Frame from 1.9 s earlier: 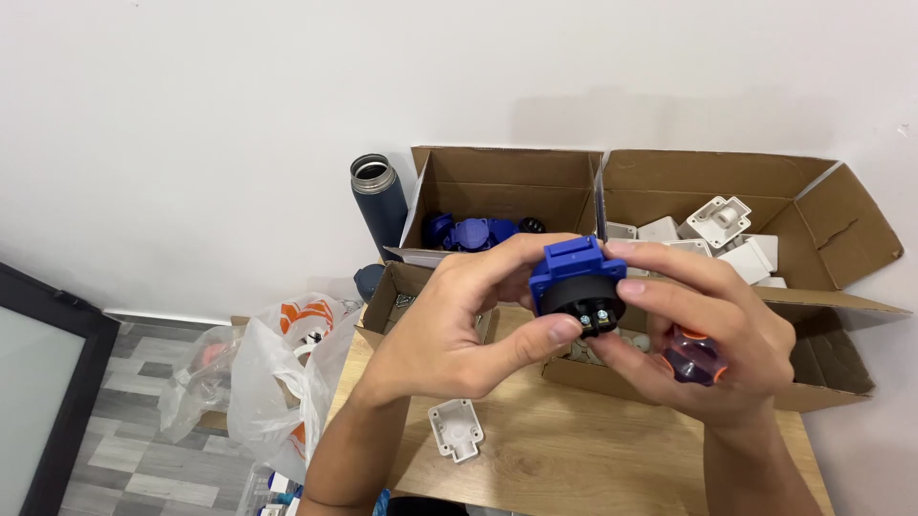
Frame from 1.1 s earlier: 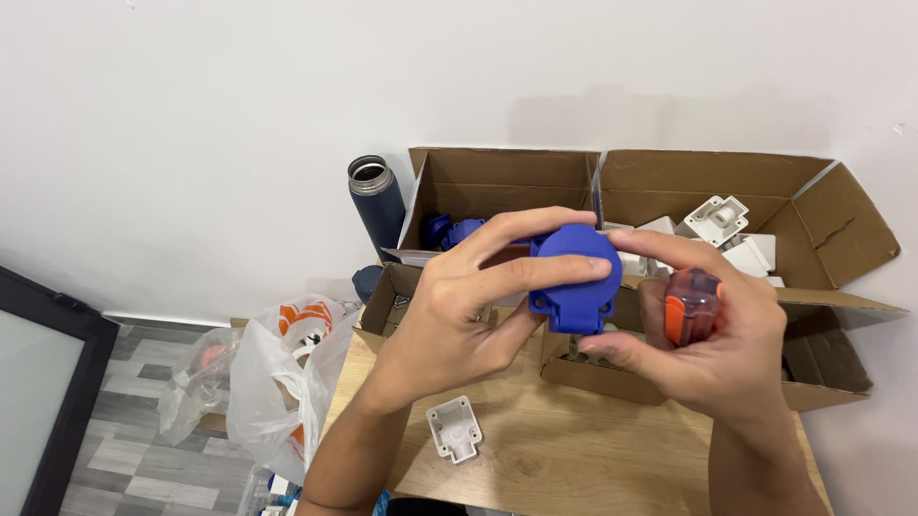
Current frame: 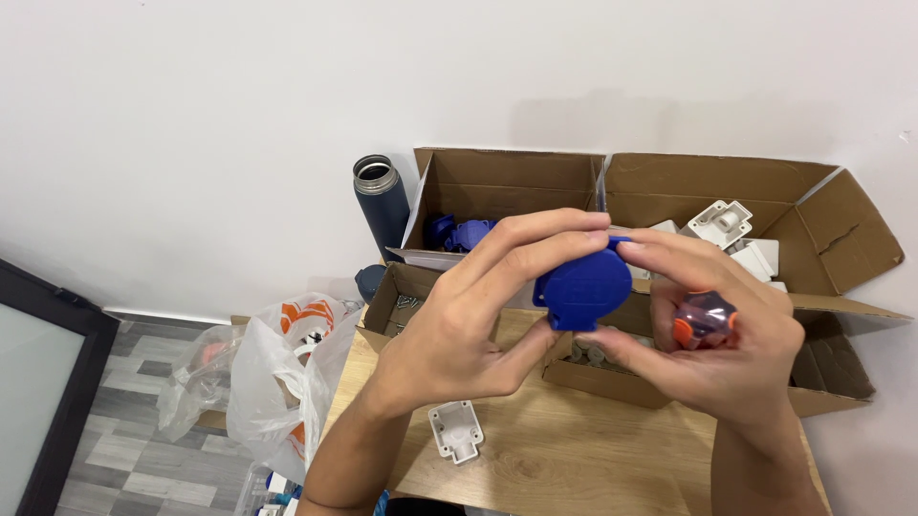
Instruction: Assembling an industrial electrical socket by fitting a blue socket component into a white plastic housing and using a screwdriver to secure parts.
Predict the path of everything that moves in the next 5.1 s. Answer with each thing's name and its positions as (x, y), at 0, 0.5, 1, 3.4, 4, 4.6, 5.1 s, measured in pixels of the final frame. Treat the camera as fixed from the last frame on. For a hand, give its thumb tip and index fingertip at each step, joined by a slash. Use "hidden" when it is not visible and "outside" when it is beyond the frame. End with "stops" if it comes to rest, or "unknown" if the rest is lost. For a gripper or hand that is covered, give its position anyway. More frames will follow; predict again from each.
blue socket component with black back: (582, 284) (582, 280) (581, 276) (515, 216) (514, 241) hidden hidden
white plastic housing: (455, 431) (455, 431) (455, 431) (455, 431) (443, 433) (442, 428) (606, 325)
orange-handled screwdriver: (703, 321) (693, 318) (688, 311) hidden (560, 447) (486, 411) (697, 335)
left hand: (565, 304)/(599, 241) (569, 297)/(599, 250) (561, 309)/(570, 228) (523, 245)/(523, 182) (530, 243)/(525, 204) (510, 222)/(505, 192) (571, 334)/(581, 254)
right hand: (590, 326)/(631, 254) (583, 323)/(624, 255) (582, 329)/(633, 244) outside/(620, 503) (457, 487)/(464, 414) (456, 501)/(439, 388) (581, 402)/(651, 257)

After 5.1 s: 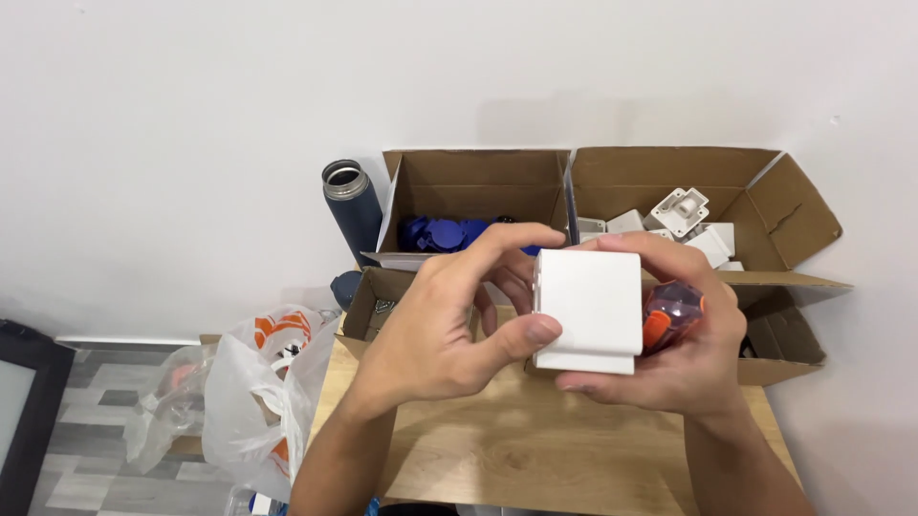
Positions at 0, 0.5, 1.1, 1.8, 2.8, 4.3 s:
white plastic housing: (587, 310) (583, 277) (610, 316) (616, 316) (581, 301) (573, 323)
orange-handled screwdriver: (670, 315) (657, 297) (703, 334) (722, 325) (675, 323) (703, 337)
left hand: (553, 323)/(557, 245) (545, 324)/(532, 225) (567, 381)/(548, 226) (547, 354)/(542, 241) (514, 334)/(535, 243) (507, 329)/(560, 298)
right hand: (566, 389)/(622, 244) (650, 339)/(602, 220) (613, 371)/(658, 242) (618, 385)/(671, 240) (652, 352)/(639, 238) (600, 337)/(640, 257)

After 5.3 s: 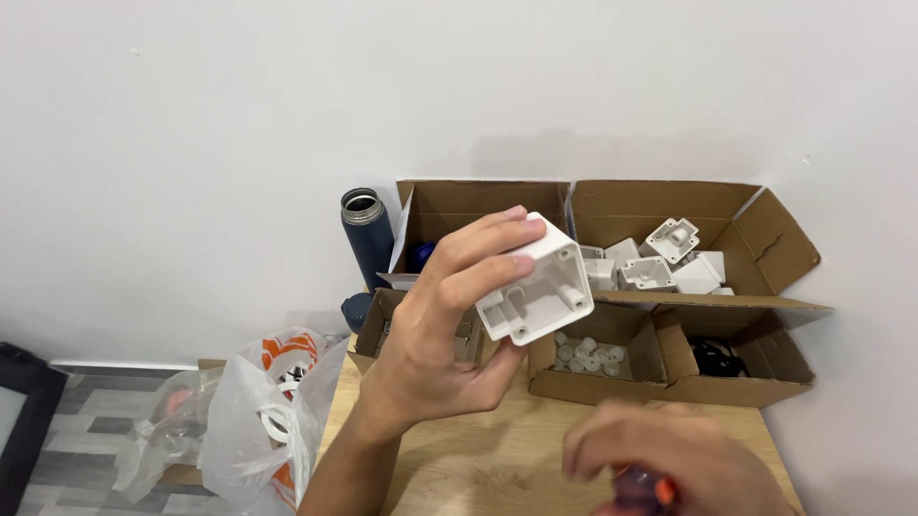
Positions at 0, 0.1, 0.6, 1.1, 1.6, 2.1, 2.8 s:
white plastic housing: (536, 284) (532, 280) (523, 261) (560, 278) (584, 265) (627, 276) (661, 255)
orange-handled screwdriver: (645, 490) (575, 498) (498, 488) (502, 483) (504, 488) stops
left hand: (525, 312)/(525, 266) (511, 310)/(528, 251) (513, 290)/(511, 238) (551, 296)/(532, 233) (571, 275)/(569, 236) (593, 289)/(638, 272) (658, 279)/(663, 246)
right hand: (583, 507)/(578, 482) outside/(538, 503) (433, 491)/(473, 506) (436, 494)/(464, 502) (438, 497)/(452, 500) stops

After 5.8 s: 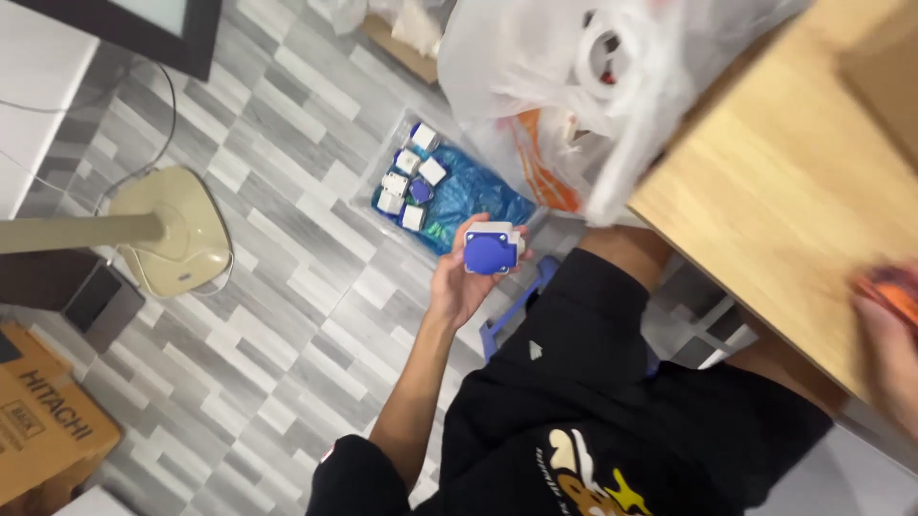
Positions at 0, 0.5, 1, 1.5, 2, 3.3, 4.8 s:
orange-handled screwdriver: (892, 291) outside (902, 417) stops
assembled blue and white socket: (492, 249) (666, 443) outside outside outside outside outside
small white threaded plug: hidden (703, 471) outside outside outside outside outside
left hand: (467, 253)/(487, 219) (626, 400)/(685, 406) (727, 502)/(785, 509) outside outside outside/(814, 510) outside/(884, 507)
right hand: (863, 296)/(881, 271) (905, 459)/outside outside outside outside outside outside

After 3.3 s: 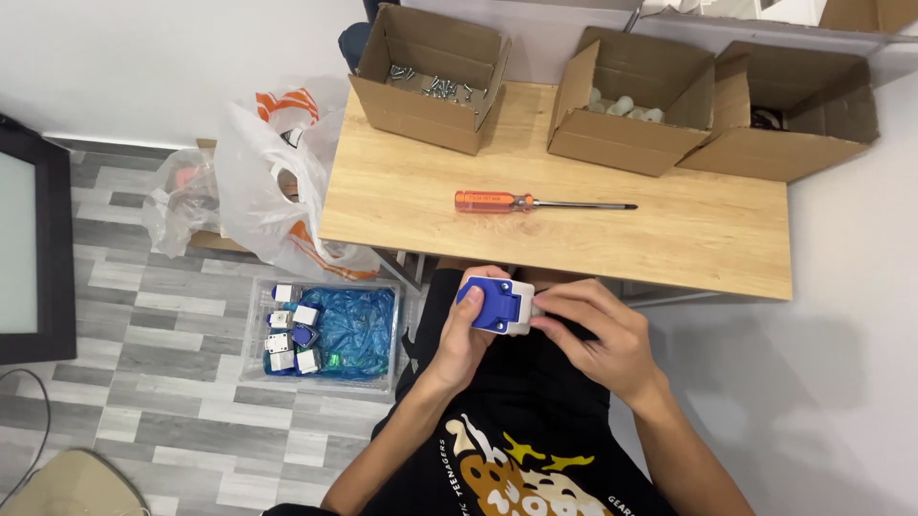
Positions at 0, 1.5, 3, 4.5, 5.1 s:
orange-handled screwdriver: (525, 202) (525, 202) (525, 202) (697, 203) (632, 293)
assembled blue and white socket: (496, 305) (511, 280) (466, 209) (428, 195) (481, 206)
small white threaded plug: (536, 307) (556, 277) (682, 91) hidden hidden
left hand: (475, 287)/(505, 277) (497, 263)/(517, 246) (490, 237)/(454, 187) (455, 208)/(432, 165) (505, 222)/(491, 181)
right hand: (539, 317)/(535, 306) (562, 289)/(553, 286) (671, 91)/(690, 95) (685, 197)/(751, 156) (638, 350)/(643, 292)

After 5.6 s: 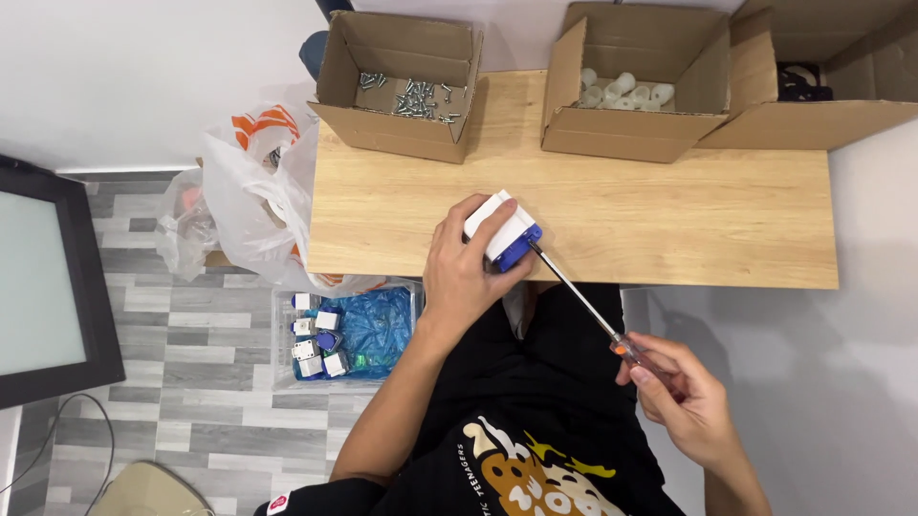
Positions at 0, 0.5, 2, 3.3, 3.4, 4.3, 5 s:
orange-handled screwdriver: (620, 344) (625, 335) (625, 334) (633, 328) (635, 326) (634, 319) (640, 314)
right hand: (640, 377)/(633, 337) (658, 365)/(640, 325) (655, 368)/(642, 331) (650, 359)/(655, 334) (648, 355)/(658, 340) (677, 344)/(662, 313) (689, 338)/(676, 312)

